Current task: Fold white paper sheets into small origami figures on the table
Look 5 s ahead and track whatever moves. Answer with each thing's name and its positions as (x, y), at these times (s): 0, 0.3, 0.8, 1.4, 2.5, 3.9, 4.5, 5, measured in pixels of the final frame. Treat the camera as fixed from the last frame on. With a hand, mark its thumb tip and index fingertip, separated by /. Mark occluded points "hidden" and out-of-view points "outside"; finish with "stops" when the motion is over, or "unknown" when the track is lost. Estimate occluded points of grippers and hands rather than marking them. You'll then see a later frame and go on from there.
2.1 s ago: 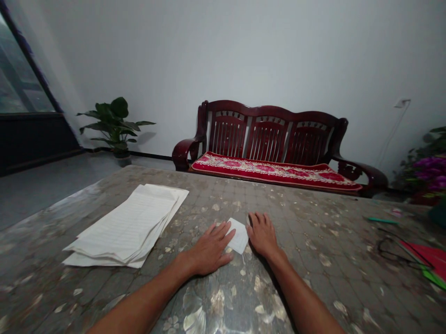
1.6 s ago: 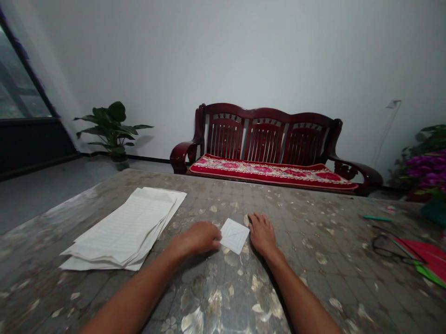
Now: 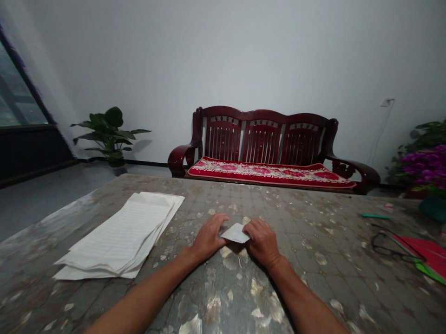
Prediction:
left hand: (228, 238)/(230, 224) (230, 245)/(234, 239) (226, 234)/(226, 237) (227, 231)/(223, 234) (225, 227)/(221, 229) (225, 228)/(222, 229) (225, 226)/(223, 226) (224, 223)/(225, 225)
right hand: (248, 232)/(245, 234) (245, 234)/(243, 235) (248, 233)/(249, 237) (249, 228)/(252, 234) (250, 230)/(252, 234) (251, 231)/(253, 230) (242, 236)/(234, 234) (243, 237)/(234, 234)

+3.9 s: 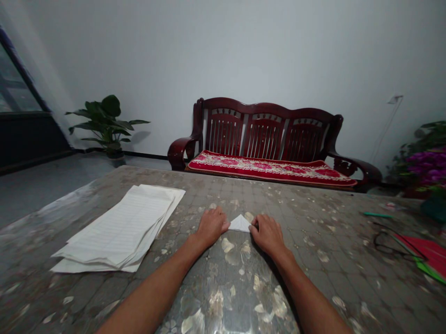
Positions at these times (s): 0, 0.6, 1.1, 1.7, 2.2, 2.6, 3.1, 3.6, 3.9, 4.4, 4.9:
left hand: (226, 223)/(223, 224) (227, 222)/(224, 221) (226, 218)/(226, 220) (243, 251)/(241, 231) (237, 246)/(235, 229) (234, 235)/(233, 223) (242, 241)/(244, 224) (248, 246)/(243, 227) (245, 247)/(244, 228) (244, 250)/(244, 227) (239, 238)/(237, 219)
right hand: (253, 227)/(254, 225) (244, 232)/(236, 230) (245, 232)/(235, 229) (246, 232)/(235, 227) (250, 230)/(239, 225) (248, 232)/(239, 231) (258, 233)/(250, 237) (253, 222)/(253, 211) (252, 225)/(253, 213) (247, 220)/(250, 209) (254, 220)/(254, 209)

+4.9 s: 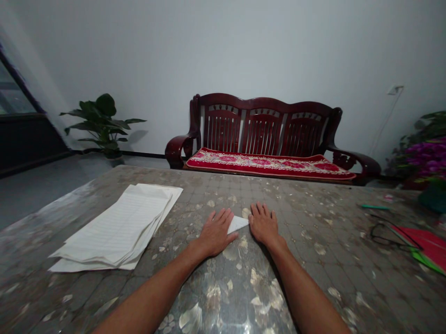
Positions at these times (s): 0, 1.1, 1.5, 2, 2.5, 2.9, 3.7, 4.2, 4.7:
small folded white paper: (236, 224) (236, 220) (238, 235) (240, 238) (239, 223) (238, 223) (236, 225) (236, 224) (236, 219)
left hand: (237, 233)/(235, 215) (234, 223)/(234, 212) (226, 211)/(228, 208) (236, 231)/(238, 217) (232, 219)/(233, 217) (232, 216)/(231, 216) (234, 216)/(232, 216) (233, 215)/(232, 215) (235, 218)/(233, 207)
right hand: (251, 215)/(252, 205) (249, 218)/(244, 212) (248, 215)/(246, 205) (248, 217)/(246, 208) (250, 213)/(242, 212) (242, 215)/(236, 222) (241, 216)/(235, 225) (240, 217)/(235, 224) (239, 224)/(234, 221)

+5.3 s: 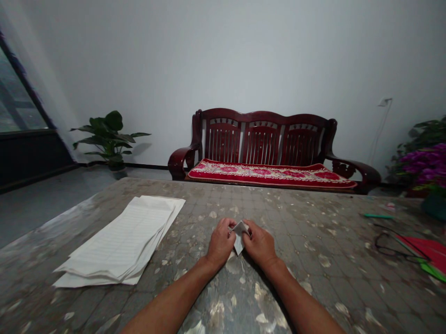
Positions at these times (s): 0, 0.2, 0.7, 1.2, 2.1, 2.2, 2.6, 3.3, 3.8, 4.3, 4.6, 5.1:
left hand: (229, 233)/(236, 227) (225, 233)/(232, 228) (232, 236)/(237, 228) (227, 237)/(236, 234) (236, 245)/(239, 242) (235, 245)/(239, 243) (233, 245)/(239, 241) (239, 251)/(239, 247) (238, 269)/(245, 248) (237, 273)/(246, 251) (239, 271)/(245, 253) (235, 244)/(240, 238)
right hand: (247, 234)/(242, 223) (250, 235)/(245, 229) (249, 237)/(244, 231) (252, 239)/(245, 234) (253, 244)/(241, 239) (253, 245)/(240, 240) (246, 244)/(241, 241) (246, 242)/(240, 240) (247, 237)/(240, 229) (240, 231)/(243, 218) (248, 226)/(248, 216) (249, 247)/(241, 239)

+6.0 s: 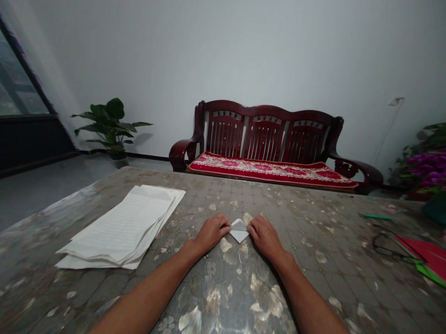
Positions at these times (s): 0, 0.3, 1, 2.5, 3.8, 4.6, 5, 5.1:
left hand: (228, 227)/(230, 231) (223, 228)/(229, 228) (230, 224)/(229, 227) (231, 223)/(237, 220) (232, 248)/(238, 233) (234, 232)/(234, 233) (236, 228)/(242, 219) (237, 231)/(242, 220)
right hand: (249, 225)/(249, 231) (250, 226)/(250, 230) (251, 224)/(250, 229) (253, 224)/(250, 223) (249, 231)/(242, 222) (255, 227)/(246, 224) (255, 228)/(247, 221) (256, 227)/(248, 220)

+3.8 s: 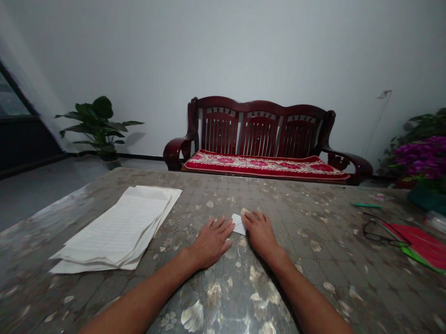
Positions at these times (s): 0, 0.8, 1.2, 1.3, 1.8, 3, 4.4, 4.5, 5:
left hand: (231, 243)/(236, 228) (233, 227)/(232, 229) (235, 223)/(240, 214) (235, 226)/(240, 215) (234, 225)/(231, 224) (233, 222)/(232, 224) (228, 220)/(226, 224) stops
right hand: (247, 225)/(240, 218) (253, 222)/(244, 219) (253, 222)/(245, 216) (253, 222)/(246, 215) (254, 215)/(249, 207) (247, 221)/(247, 224) (250, 217)/(250, 221) stops

